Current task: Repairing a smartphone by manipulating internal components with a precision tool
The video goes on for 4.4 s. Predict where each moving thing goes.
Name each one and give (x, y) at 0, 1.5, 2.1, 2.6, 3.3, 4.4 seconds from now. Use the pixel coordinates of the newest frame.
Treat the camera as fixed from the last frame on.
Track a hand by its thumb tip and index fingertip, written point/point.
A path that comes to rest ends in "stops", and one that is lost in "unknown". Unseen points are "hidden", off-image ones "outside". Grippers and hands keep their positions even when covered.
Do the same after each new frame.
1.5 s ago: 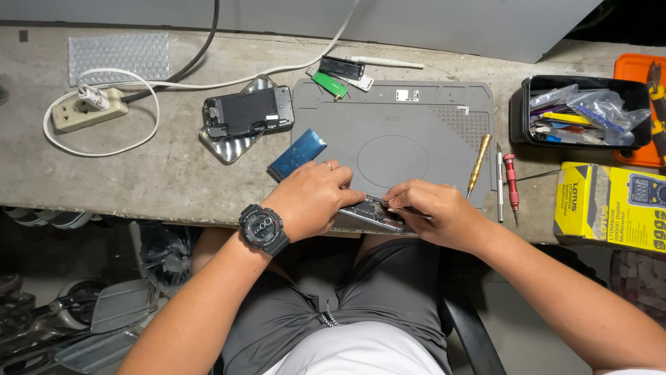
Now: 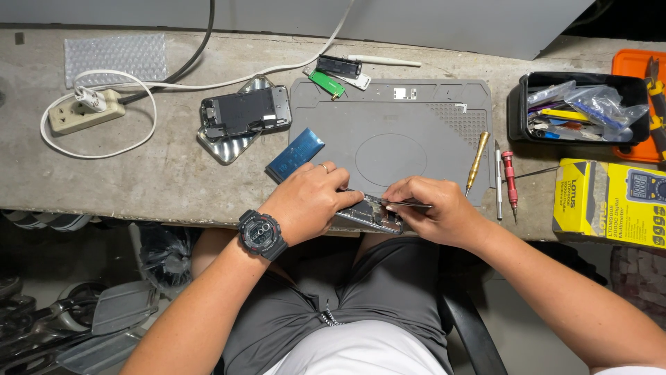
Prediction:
metal tweezers: (408, 204) (409, 197) (406, 191) (406, 189) (408, 189) (408, 183)
right hand: (388, 205)/(394, 204) (391, 198)/(395, 195) (390, 194)/(391, 189) (388, 193)/(393, 187) (387, 192)/(393, 186) (390, 187)/(395, 180)

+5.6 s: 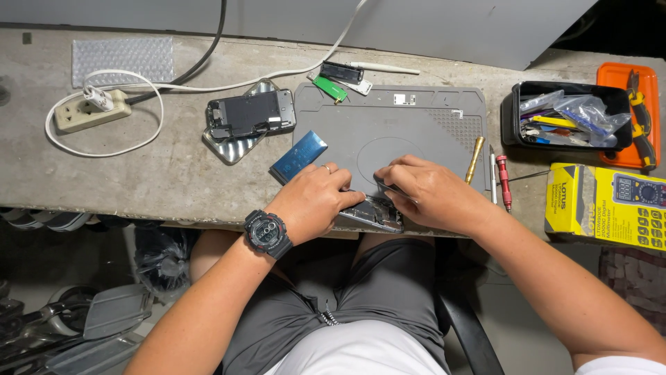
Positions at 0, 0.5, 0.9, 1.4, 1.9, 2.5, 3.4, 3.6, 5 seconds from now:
metal tweezers: (399, 193) (408, 176) (405, 174) (404, 173) (409, 168) (401, 176) stops

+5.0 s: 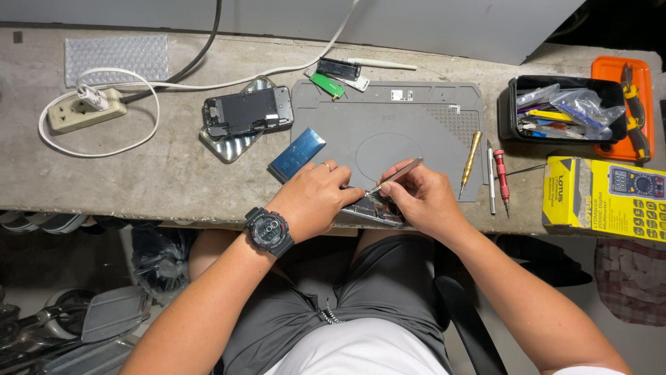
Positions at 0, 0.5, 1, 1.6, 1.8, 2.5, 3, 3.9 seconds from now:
metal tweezers: (398, 175) (398, 178) (397, 179) (398, 179) (401, 178) (422, 173) (423, 175) (398, 179)
left hand: (338, 198)/(353, 196) (336, 199)/(353, 197) (337, 197)/(354, 198) (330, 201)/(354, 197) (332, 200)/(354, 198) (335, 200)/(357, 197) (332, 208)/(355, 198) (329, 209)/(355, 200)
right hand: (386, 186)/(384, 177) (385, 189)/(382, 180) (385, 188)/(383, 181) (384, 188)/(383, 180) (386, 189)/(384, 180) (403, 181)/(404, 169) (404, 182)/(405, 170) (386, 189)/(384, 181)

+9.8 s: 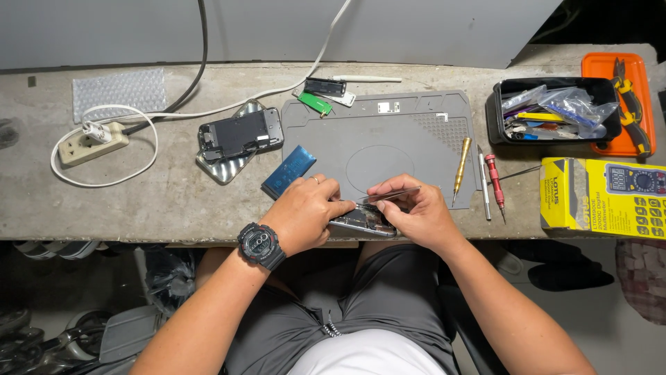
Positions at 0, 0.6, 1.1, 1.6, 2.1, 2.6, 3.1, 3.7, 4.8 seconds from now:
metal tweezers: (390, 195) (391, 194) (391, 195) (390, 195) (393, 193) (443, 171) (476, 194) (483, 184) hidden
gold precision screwdriver: (461, 169) (461, 169) (461, 169) (461, 169) (461, 169) (461, 169) (461, 169) (461, 169) (457, 153)
right hand: (378, 205)/(377, 193) (378, 205)/(378, 194) (378, 205)/(377, 194) (379, 205)/(378, 194) (381, 205)/(380, 193) (432, 182)/(428, 173) (461, 210)/(471, 195) (464, 200)/(478, 198) (455, 171)/(448, 157)

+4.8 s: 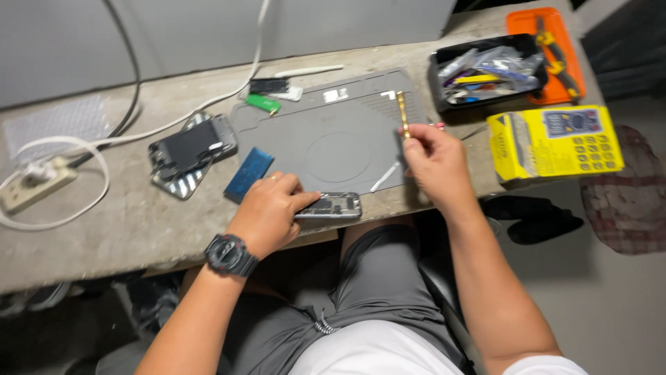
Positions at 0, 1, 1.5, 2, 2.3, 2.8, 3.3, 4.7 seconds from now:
gold precision screwdriver: (406, 125) (348, 179) stops
right hand: (408, 142)/(399, 131) (335, 192)/(330, 182) (334, 192)/(329, 182) (334, 194)/(328, 184) (334, 189)/(330, 177) (333, 193)/(328, 183) (334, 192)/(329, 182) (328, 191)/(323, 181)

